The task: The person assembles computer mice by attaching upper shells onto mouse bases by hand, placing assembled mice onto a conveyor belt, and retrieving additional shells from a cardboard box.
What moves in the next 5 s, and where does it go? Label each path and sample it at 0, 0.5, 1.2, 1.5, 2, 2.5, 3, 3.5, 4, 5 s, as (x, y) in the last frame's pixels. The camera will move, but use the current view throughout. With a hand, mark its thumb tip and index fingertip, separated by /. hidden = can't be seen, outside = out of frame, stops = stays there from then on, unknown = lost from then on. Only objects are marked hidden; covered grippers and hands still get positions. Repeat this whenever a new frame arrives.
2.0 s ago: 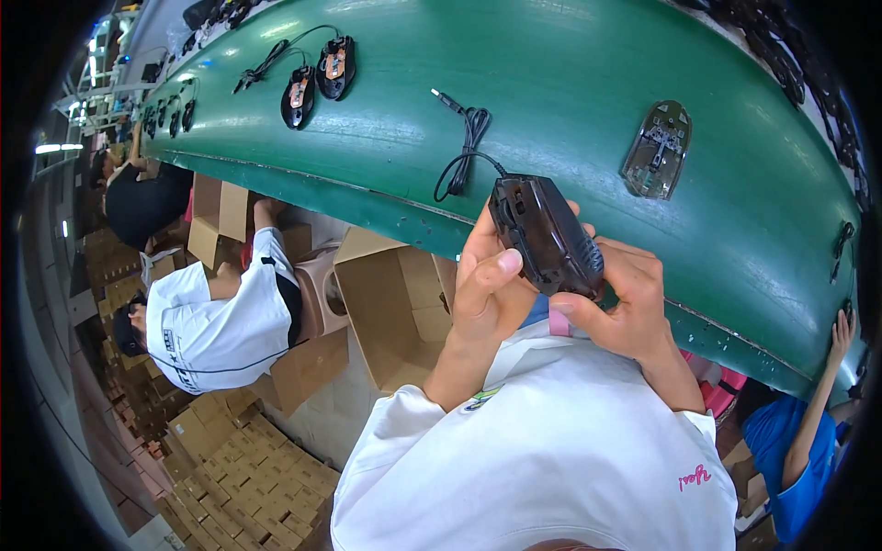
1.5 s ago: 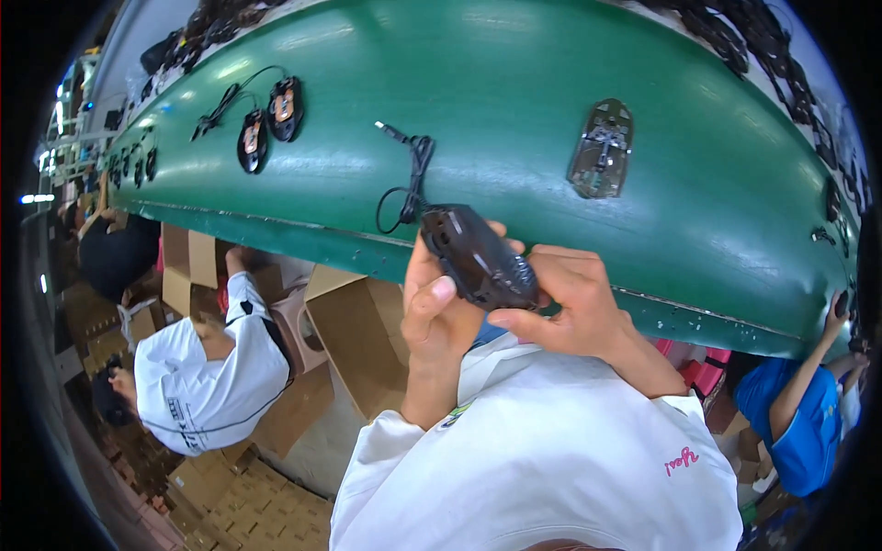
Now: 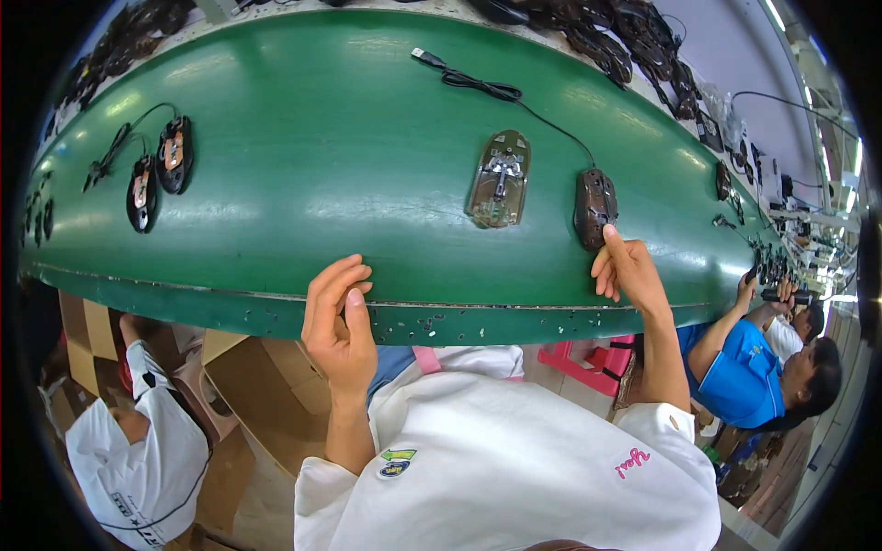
smoky translucent mouse shell: (499, 179) (499, 179) (509, 193) (498, 176) (488, 225) (490, 219) (495, 216) (487, 222) (456, 250) (389, 298)
wired mouse base with orange circuit board: (175, 154) (175, 154) (175, 154) (175, 154) (175, 154) (175, 154) (197, 141) (219, 152) (359, 264) (399, 286)
left hand: (360, 290)/(363, 268) (369, 283)/(377, 264) (377, 271)/(380, 262) (378, 261)/(381, 254) (389, 264)/(394, 256) (228, 215)/(216, 195) (187, 139)/(173, 137) (216, 154)/(192, 145) (366, 268)/(351, 211) (356, 297)/(360, 222)
right hand: (609, 224)/(600, 274) (599, 237)/(587, 258) (512, 191)/(500, 156) (512, 187)/(510, 153) (512, 192)/(505, 165) (484, 237)/(477, 200) (490, 231)/(481, 194) (484, 231)/(477, 191) (454, 279)/(469, 222) (405, 338)/(398, 307)

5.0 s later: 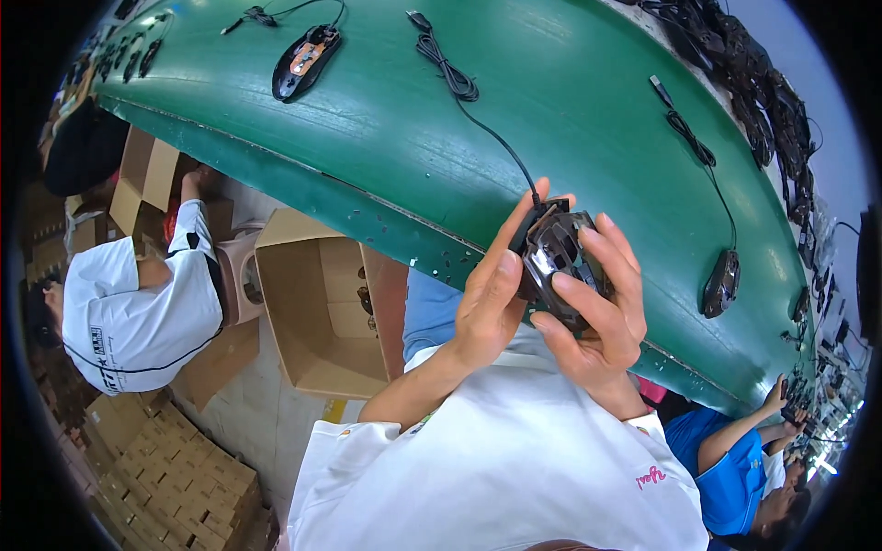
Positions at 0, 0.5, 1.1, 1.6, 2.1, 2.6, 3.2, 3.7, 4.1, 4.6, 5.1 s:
smoky translucent mouse shell: (565, 266) (557, 257) (552, 276) (548, 289) (501, 266) (505, 254) (492, 247) (486, 242) (476, 252) (466, 232) (473, 262)
wired mouse base with orange circuit board: (551, 259) (549, 259) (547, 277) (545, 290) (500, 269) (505, 257) (493, 251) (487, 246) (478, 255) (464, 238) (473, 262)
left hand: (512, 250)/(533, 182) (509, 260)/(541, 189) (503, 293)/(539, 206) (496, 312)/(533, 233) (455, 249)/(507, 212) (465, 255)/(504, 197) (474, 285)/(471, 190) (460, 262)/(463, 182) (440, 245)/(439, 183) (372, 233)/(332, 176) (463, 320)/(449, 228)
right hand: (529, 310)/(551, 278) (519, 307)/(536, 284) (513, 322)/(526, 307) (513, 334)/(520, 318) (539, 312)/(592, 231) (483, 327)/(513, 279) (478, 315)/(505, 254) (473, 311)/(501, 256) (465, 313)/(492, 269) (467, 279)/(490, 242) (440, 311)/(445, 227)

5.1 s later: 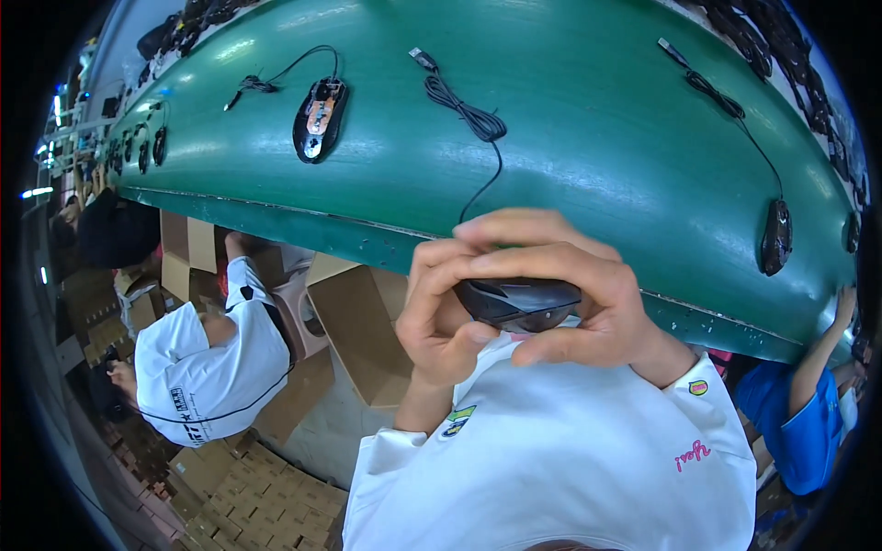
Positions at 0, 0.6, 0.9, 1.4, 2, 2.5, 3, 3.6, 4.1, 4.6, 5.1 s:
smoky translucent mouse shell: (518, 296) (514, 293) (504, 295) (499, 279) (527, 317) (524, 330) (500, 335) (504, 335) (505, 335) (485, 319) (457, 308)
wired mouse base with orange circuit board: (518, 296) (514, 293) (504, 295) (499, 279) (527, 319) (523, 333) (500, 337) (504, 337) (505, 338) (485, 322) (458, 310)
left hand: (521, 347)/(489, 263) (516, 349)/(473, 259) (508, 336)/(461, 247) (495, 316)/(462, 228) (498, 326)/(504, 229) (519, 328)/(515, 295) unknown
right hand: (495, 353)/(483, 274) (487, 352)/(466, 280) (477, 357)/(453, 276) (475, 342)/(452, 249) (542, 333)/(540, 294) (524, 327)/(540, 291) (506, 333)/(493, 309) (496, 337)/(493, 328) (500, 337)/(490, 324) (485, 316)/(467, 304) (459, 298)/(437, 290)

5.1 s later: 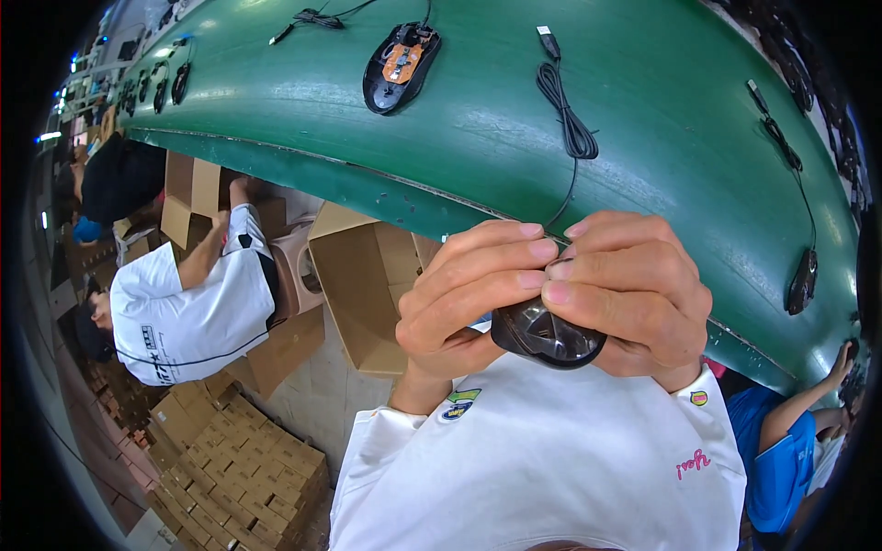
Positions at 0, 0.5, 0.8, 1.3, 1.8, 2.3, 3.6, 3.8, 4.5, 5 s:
smoky translucent mouse shell: (549, 317) (542, 327) (573, 246) (536, 206) (564, 229) (562, 228) (595, 187) (730, 81) (765, 226) (758, 225)
wired mouse base with orange circuit board: (549, 320) (542, 330) (572, 249) (535, 210) (563, 232) (561, 231) (594, 190) (727, 84) (763, 227) (757, 227)
left hand: (550, 308)/(547, 277) (542, 315)/(537, 279) (512, 288)/(443, 184) (529, 295)/(477, 189) (543, 307)/(516, 212) (540, 305)/(516, 212) (577, 276)/(534, 167) (567, 254)/(533, 163) (528, 224)/(523, 169) (518, 222)/(517, 172)
right hand: (551, 305)/(545, 297) (545, 317)/(538, 314) (562, 296)/(551, 301) (589, 282)/(627, 192) (576, 276)/(578, 134) (576, 270)/(574, 138) (589, 256)/(626, 137) (728, 150)/(762, 56) (770, 235)/(778, 204) (773, 240)/(772, 228)

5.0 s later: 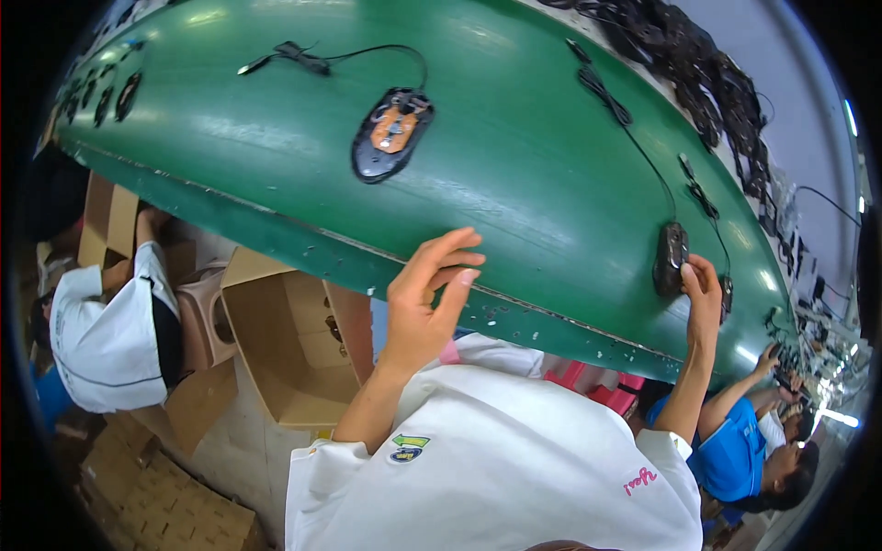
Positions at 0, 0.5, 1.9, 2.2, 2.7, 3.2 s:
wired mouse base with orange circuit board: (391, 134) (391, 134) (387, 195) (396, 223) (426, 246) (435, 248)
smoky translucent mouse shell: hidden hidden (519, 5) (544, 183) (559, 196) (559, 194)
left hand: (466, 278)/(467, 232) (471, 279)/(480, 241) (392, 205)/(387, 154) (391, 242)/(397, 177) (413, 279)/(415, 197) (425, 271)/(430, 195)
right hand: (686, 271)/(684, 260) (688, 270)/(689, 255) (542, 34)/outside (562, 210)/(546, 158) (577, 220)/(576, 168) (566, 217)/(570, 175)

